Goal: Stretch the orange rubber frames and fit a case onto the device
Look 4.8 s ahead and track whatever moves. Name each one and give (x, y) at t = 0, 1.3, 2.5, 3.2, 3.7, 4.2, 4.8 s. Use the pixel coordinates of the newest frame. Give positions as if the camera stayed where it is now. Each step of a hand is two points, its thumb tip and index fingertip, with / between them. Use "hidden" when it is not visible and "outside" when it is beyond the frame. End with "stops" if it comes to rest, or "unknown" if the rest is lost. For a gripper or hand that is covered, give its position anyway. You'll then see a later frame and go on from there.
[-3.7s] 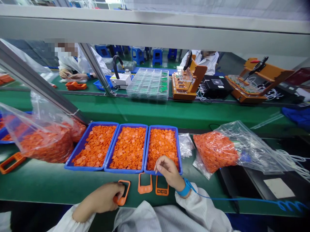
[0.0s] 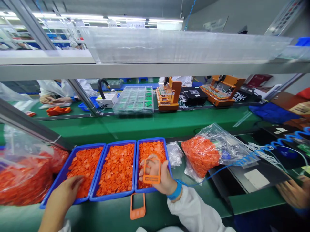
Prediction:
orange rubber frame: (152, 171) (151, 173) (149, 181) (151, 175) stops
left hand: (81, 179)/(82, 181) (138, 172)/(139, 172) (144, 174)/(142, 180) (126, 167)/(126, 164) (123, 169)/(123, 171) (124, 169)/(125, 167) (121, 169)/(122, 166)
right hand: (168, 160)/(149, 160) (155, 178)/(155, 165) (149, 197)/(152, 179) (156, 185)/(158, 170) (157, 184)/(159, 170) (156, 191)/(160, 173) (156, 190)/(159, 172)

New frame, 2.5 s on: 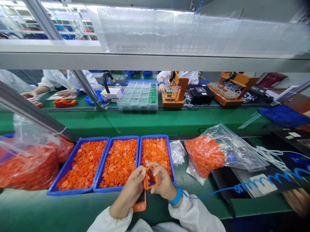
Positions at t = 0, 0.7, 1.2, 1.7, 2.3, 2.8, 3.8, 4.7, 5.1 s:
orange rubber frame: (151, 177) (153, 172) (154, 171) (153, 173) (153, 173) (154, 170) (152, 171) (151, 174) (151, 174)
left hand: (147, 171)/(145, 176) (129, 162)/(129, 159) (126, 163)/(126, 165) (126, 163)/(127, 162) (124, 164)/(125, 161) (142, 174)/(143, 168) (144, 171)/(145, 175) (145, 172)/(145, 176) (146, 170)/(149, 176)
right hand: (152, 194)/(154, 176) (159, 182)/(161, 168) (160, 181)/(162, 167) (159, 188)/(162, 170) (158, 187)/(162, 170) (159, 182)/(163, 166) (155, 186)/(161, 169) (152, 190)/(160, 174) (151, 192)/(160, 177)

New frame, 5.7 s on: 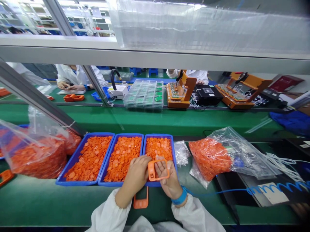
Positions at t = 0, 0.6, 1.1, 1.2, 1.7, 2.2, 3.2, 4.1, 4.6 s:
orange rubber frame: (158, 170) (158, 169) (158, 166) (158, 166) (157, 167) (155, 171) (150, 178) (136, 176) (149, 190)
left hand: (149, 167)/(154, 161) (148, 168)/(151, 170) (144, 171)/(145, 169) (146, 170)/(145, 167) (146, 173)/(147, 174) (151, 174)/(151, 168) (147, 180)/(151, 169) (130, 182)/(138, 167) (138, 215)/(144, 179)
right hand: (163, 184)/(168, 170) (161, 183)/(167, 169) (161, 176)/(163, 154) (161, 177)/(164, 154) (160, 178)/(163, 156) (156, 187)/(161, 161) (150, 198)/(157, 178) (134, 202)/(139, 171) (157, 213)/(157, 179)

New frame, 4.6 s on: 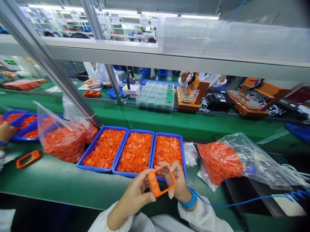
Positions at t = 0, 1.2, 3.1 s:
orange rubber frame: (162, 181) (167, 192) (151, 187)
left hand: (154, 199)/(158, 171) (156, 206)/(165, 208) (134, 187)/(133, 199)
right hand: (172, 200)/(170, 171) (179, 211)/(168, 177) outside/(149, 225)

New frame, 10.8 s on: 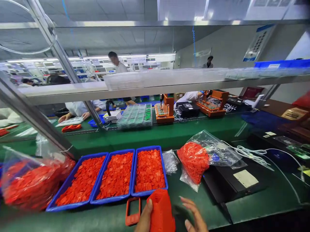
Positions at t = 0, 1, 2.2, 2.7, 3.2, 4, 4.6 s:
stack of orange rubber frames: (161, 213) outside (161, 228) (175, 219) (164, 221) (159, 215) (161, 214)
left hand: (150, 199)/(164, 194) (154, 202)/(164, 208) (156, 202)/(167, 207) outside/(153, 211) outside/(167, 218) (167, 228)/(156, 208) (166, 222)/(157, 204)
right hand: (182, 224)/(177, 203) outside/(158, 214) outside/(157, 208) outside/(170, 194) outside/(157, 204) (156, 224)/(155, 199) (160, 220)/(159, 200)

